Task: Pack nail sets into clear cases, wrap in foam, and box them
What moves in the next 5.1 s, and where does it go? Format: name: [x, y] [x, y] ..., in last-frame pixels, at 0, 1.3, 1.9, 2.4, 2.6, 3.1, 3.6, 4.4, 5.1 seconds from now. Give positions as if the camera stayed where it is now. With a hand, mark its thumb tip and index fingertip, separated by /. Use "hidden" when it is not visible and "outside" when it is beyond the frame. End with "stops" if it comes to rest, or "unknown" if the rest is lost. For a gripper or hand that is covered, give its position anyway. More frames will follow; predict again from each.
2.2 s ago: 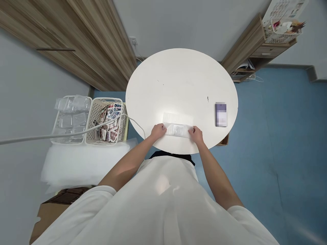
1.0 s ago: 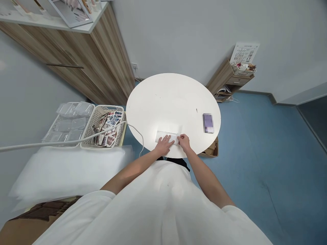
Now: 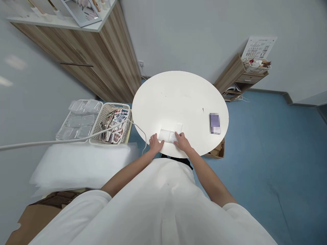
white foam-wrapped nail case: [170, 134] [174, 134] [174, 134] [175, 140] [175, 140] [175, 137] [176, 135] [183, 131] [171, 127]
left hand: [164, 141]/[157, 134] [174, 147]/[176, 145] [174, 144]/[176, 137] [176, 144]/[175, 141] [176, 143]/[175, 142] [172, 140]/[170, 135] [172, 141]/[170, 135] [178, 137]/[178, 133] [168, 134]/[166, 130]
right hand: [174, 143]/[175, 133] [177, 138]/[175, 135] [175, 146]/[175, 135] [175, 150]/[174, 144] [177, 147]/[176, 145] [178, 135]/[179, 132] [177, 145]/[177, 138] [188, 138]/[185, 133] [175, 134]/[174, 129]

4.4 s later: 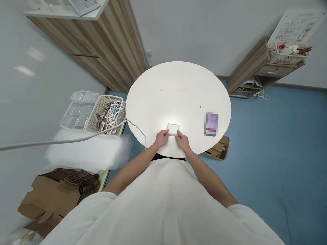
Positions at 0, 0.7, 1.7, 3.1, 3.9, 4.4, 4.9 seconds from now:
white foam-wrapped nail case: [173, 129] [161, 124] [134, 112] stops
brown cardboard mailer box: [51, 197] [51, 197] [51, 197] [51, 197] [51, 197] [39, 212] [35, 214]
left hand: [167, 135]/[169, 131] [158, 130]/[157, 126] [133, 121]/[133, 116] [120, 148]/[123, 147] [61, 210]/[61, 205] [76, 212]/[75, 207] [69, 213]/[77, 212]
right hand: [177, 137]/[176, 132] [164, 131]/[165, 126] [138, 119]/[139, 114] [131, 142]/[129, 141] [75, 195]/[65, 188] [65, 191]/[59, 188] [75, 209]/[78, 204]

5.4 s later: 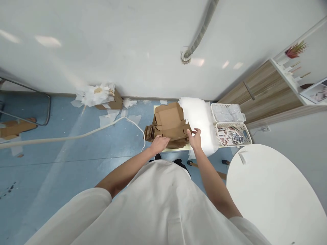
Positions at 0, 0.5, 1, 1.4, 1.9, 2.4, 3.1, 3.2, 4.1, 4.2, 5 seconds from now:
brown cardboard mailer box: [171, 123] [174, 125] [190, 131] [223, 150] [257, 202] [259, 204] [259, 202] [258, 202] [259, 204] [259, 204] [254, 204]
left hand: [168, 142]/[170, 143] [161, 141]/[158, 132] [169, 136]/[168, 125] [203, 147]/[205, 138] [242, 181]/[244, 176] [245, 184]/[249, 180] [240, 196]/[239, 203] [240, 196]/[240, 203] [245, 201]/[262, 201] [244, 201]/[262, 202] [238, 200]/[256, 201]
right hand: [187, 132]/[193, 128] [192, 134]/[191, 125] [205, 146]/[207, 138] [233, 173]/[236, 168] [267, 236]/[262, 231] [266, 240]/[261, 232] [280, 225]/[273, 224] [279, 223]/[272, 222] [274, 227]/[270, 226] [274, 228]/[269, 227] [241, 217]/[258, 214]

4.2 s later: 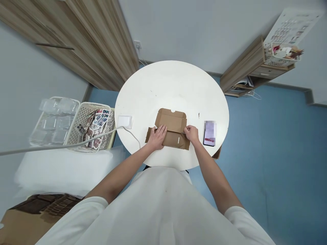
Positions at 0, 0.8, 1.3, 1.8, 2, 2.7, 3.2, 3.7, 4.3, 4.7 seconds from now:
brown cardboard mailer box: [170, 129] [168, 136] [165, 137] [166, 137] [166, 138] [162, 138] [161, 138] [161, 138] [163, 138] [164, 138]
left hand: [163, 145]/[168, 128] [160, 152]/[165, 134] [148, 146]/[147, 133] [150, 142]/[153, 135] [150, 143]/[153, 135] [150, 140]/[149, 138] [148, 140]/[149, 137] [146, 156]/[154, 132] [149, 155]/[156, 132] [152, 156]/[158, 133]
right hand: [186, 129]/[185, 132] [173, 154]/[176, 136] [171, 154]/[175, 137] [171, 154]/[175, 138] [170, 155]/[174, 138] [164, 160]/[170, 138] [164, 159]/[169, 137] [166, 159]/[170, 136] [179, 155]/[188, 143] [176, 149]/[178, 144]

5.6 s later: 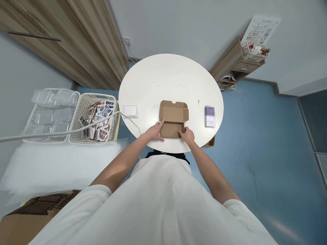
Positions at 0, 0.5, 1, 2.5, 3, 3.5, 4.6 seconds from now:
white foam-wrapped nail case: [130, 111] [130, 111] [130, 111] [131, 112] [132, 113] [137, 114] [176, 124]
brown cardboard mailer box: [173, 121] [173, 121] [178, 115] stops
left hand: [164, 142]/[164, 120] [160, 129]/[162, 127] [164, 123]/[166, 121] [129, 116]/[126, 111] [130, 117]/[124, 111] [133, 117]/[132, 116] [176, 131]/[173, 125]
right hand: [180, 132]/[183, 132] [188, 131]/[184, 129] [193, 125]/[186, 124] [136, 114]/[143, 111] [137, 113]/[140, 112] [142, 115]/[146, 113] [181, 128]/[179, 126]

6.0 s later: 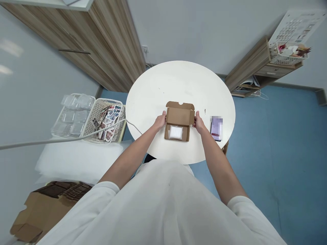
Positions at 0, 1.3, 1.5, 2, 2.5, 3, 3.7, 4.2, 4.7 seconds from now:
brown cardboard mailer box: [179, 123] [177, 131] [178, 131] [176, 132] [176, 130] [177, 127] [179, 128] [178, 129] [177, 133]
left hand: [164, 111]/[170, 118] [168, 134]/[163, 126] [168, 137]/[166, 128] [171, 144]/[168, 133] [170, 134]/[168, 125] [169, 127]/[167, 119] [168, 123]/[168, 124] [166, 128]/[164, 123] [165, 135]/[166, 129]
right hand: [198, 111]/[192, 120] [187, 136]/[190, 132] [185, 140]/[189, 133] [182, 146]/[184, 137] [189, 135]/[188, 127] [190, 123]/[189, 129] [192, 124]/[189, 124] [191, 129]/[191, 125] [189, 138]/[189, 131]

